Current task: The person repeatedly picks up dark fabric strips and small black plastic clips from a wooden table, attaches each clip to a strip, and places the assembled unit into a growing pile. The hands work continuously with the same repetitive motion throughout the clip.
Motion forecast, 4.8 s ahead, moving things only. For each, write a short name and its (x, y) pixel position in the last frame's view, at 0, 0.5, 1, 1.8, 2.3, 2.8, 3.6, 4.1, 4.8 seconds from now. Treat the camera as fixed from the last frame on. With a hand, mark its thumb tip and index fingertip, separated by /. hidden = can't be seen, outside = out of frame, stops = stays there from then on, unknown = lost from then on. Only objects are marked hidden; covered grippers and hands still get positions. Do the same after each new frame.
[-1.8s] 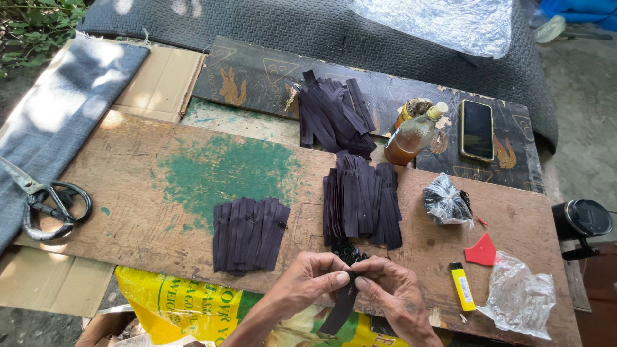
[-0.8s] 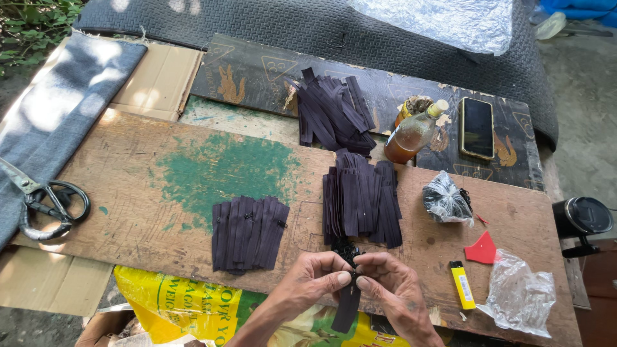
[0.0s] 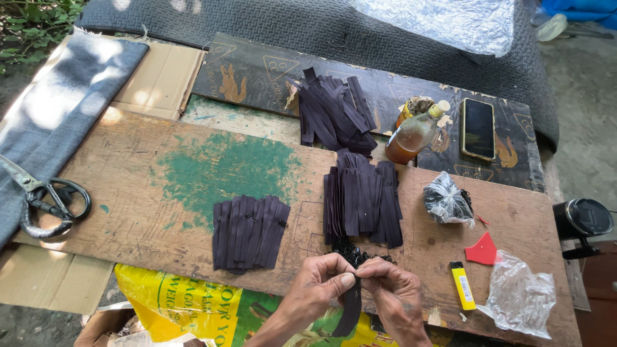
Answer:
dark zipper strip: (351, 307) (353, 306) (353, 303) (348, 296) (347, 298) (342, 296) (347, 285) (337, 286) (335, 287)
left hand: (355, 276)/(354, 278) (352, 276)/(354, 277) (351, 276)/(351, 279) (347, 265)/(349, 270) (343, 255)/(345, 264) (343, 254)/(342, 264) (350, 287)/(354, 251) (347, 251)/(354, 257) (341, 243)/(346, 255)
right hand: (361, 282)/(360, 277) (361, 280)/(365, 277) (360, 279)/(362, 278) (356, 284)/(356, 273) (355, 278)/(356, 278) (352, 274)/(352, 276) (361, 257)/(361, 254) (356, 261)/(357, 259) (349, 269)/(351, 267)

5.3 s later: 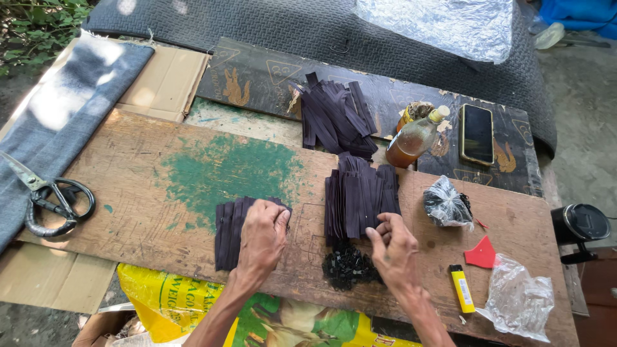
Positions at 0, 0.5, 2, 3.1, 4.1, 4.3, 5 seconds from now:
dark zipper strip: (281, 231) (273, 244) stops
dark zipper strip: hidden (368, 210) (351, 253) (353, 275) (309, 248) (308, 262) (316, 266)
left hand: (287, 212)/(281, 207) (340, 282)/(343, 277) (350, 248)/(351, 250) (352, 258)/(351, 257) (312, 239)/(310, 236) (314, 243)/(313, 240) (322, 244)/(322, 249)
right hand: (371, 229)/(378, 218) (378, 231)/(382, 229) (380, 226)/(367, 220) (361, 264)/(359, 261) (380, 263)/(371, 255) (374, 255)/(366, 249) (369, 256)/(352, 241)

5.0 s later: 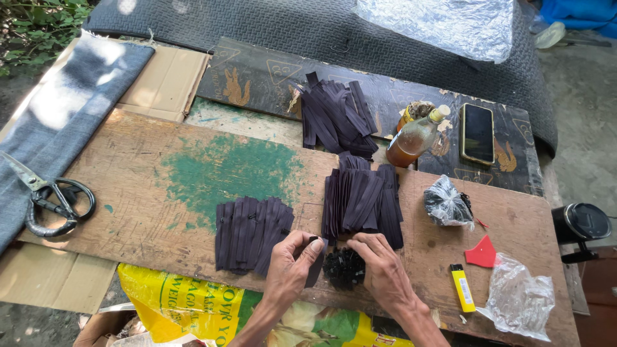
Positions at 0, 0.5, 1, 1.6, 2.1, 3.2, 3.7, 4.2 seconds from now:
dark zipper strip: (316, 264) (317, 265) (320, 273) (326, 278) (329, 287) (289, 268) (321, 285) (346, 303)
small black zipper slider: hidden hidden hidden hidden hidden (421, 228) (404, 247) (358, 269)
left hand: (321, 243)/(322, 247) (323, 244)/(322, 249) (325, 251)/(328, 248) (336, 260)/(333, 263) (341, 266)/(340, 269) (294, 242)/(293, 242) (326, 269)/(327, 268) (349, 273)/(354, 280)
right hand: (369, 255)/(351, 240) (366, 261)/(343, 248) (383, 247)/(371, 237) (369, 247)/(361, 243) (376, 247)/(371, 243) (425, 232)/(418, 227) (407, 254)/(401, 250) (367, 268)/(362, 260)

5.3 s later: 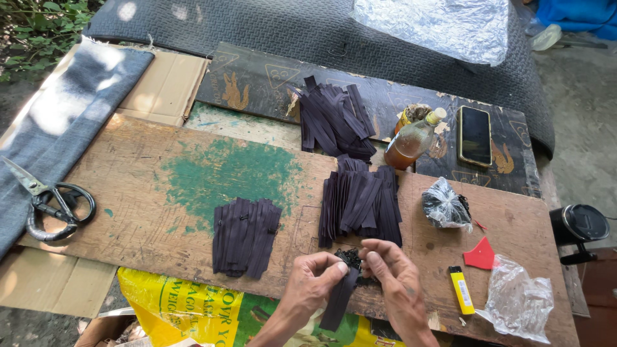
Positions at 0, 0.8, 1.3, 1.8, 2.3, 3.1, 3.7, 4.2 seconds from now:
dark zipper strip: (339, 299) (349, 287) (351, 289) (351, 291) (349, 298) stops
small black zipper slider: (364, 254) (355, 285) (355, 286) (354, 282) (354, 276) hidden hidden hidden
left hand: (343, 267)/(347, 272) (347, 280)/(346, 285) (348, 285)/(346, 289) (349, 281)/(347, 285) (348, 279)/(351, 281) stops
right hand: (371, 257)/(365, 245) (361, 288)/(357, 256) (360, 290)/(357, 257) (359, 287)/(353, 280) (362, 283)/(357, 269) (361, 282)/(358, 275) (363, 280)/(369, 272) (361, 281)/(361, 278)

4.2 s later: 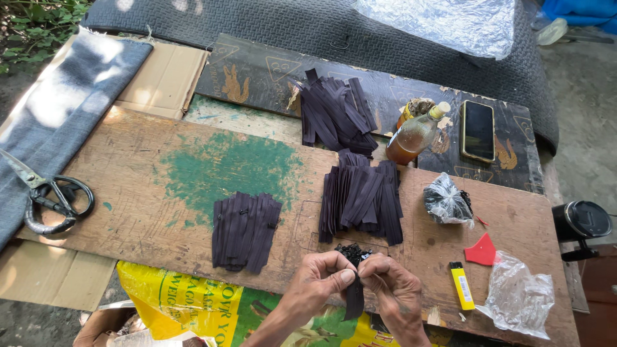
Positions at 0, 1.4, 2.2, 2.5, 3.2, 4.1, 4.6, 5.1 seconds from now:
dark zipper strip: (354, 296) (347, 284) (349, 284) (346, 287) (345, 281) (347, 285) (337, 277) (339, 275)
left hand: (354, 273)/(354, 277) (344, 262)/(347, 266) (344, 250)/(347, 252) (354, 280)/(354, 246) (348, 283)/(340, 231) (356, 276)/(355, 245) (348, 241)/(350, 249) (344, 241)/(349, 250)
right hand: (362, 278)/(363, 276) (350, 282)/(354, 264) (360, 267)/(361, 263) (359, 266)/(355, 262) (361, 264)/(357, 259) (361, 254)/(362, 252) (358, 251)/(358, 252) (355, 257)/(356, 256)

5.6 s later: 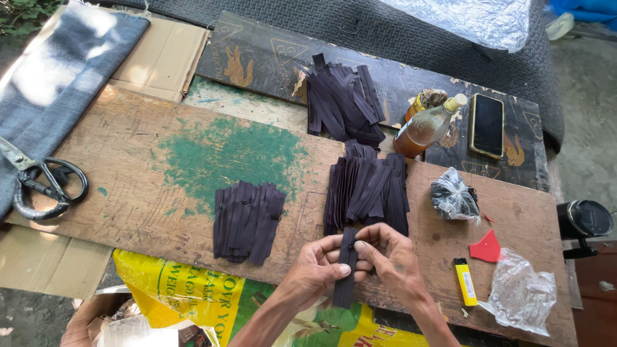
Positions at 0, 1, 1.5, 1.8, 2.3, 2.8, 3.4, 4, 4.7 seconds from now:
dark zipper strip: (346, 268) (284, 231) stops
dark zipper strip: hidden (387, 186) (393, 195) (370, 270) (358, 275) (361, 270) (349, 266) (352, 269) (351, 271)
small black zipper slider: (351, 249) (291, 213) stops
left hand: (350, 267)/(357, 240) (277, 241)/(268, 216) (292, 255)/(290, 231) (329, 256)/(331, 240) (363, 257)/(364, 253) (366, 261)/(365, 255) (356, 259)/(353, 255) (357, 252)/(355, 250) (355, 252)/(354, 250)
right hand: (358, 245)/(357, 239) (369, 191)/(383, 166) (409, 181)/(418, 172) (380, 250)/(378, 238) (370, 259)/(367, 254) (379, 255)/(372, 252) (414, 251)/(409, 244) (410, 266)/(409, 259) (409, 268)/(413, 264)

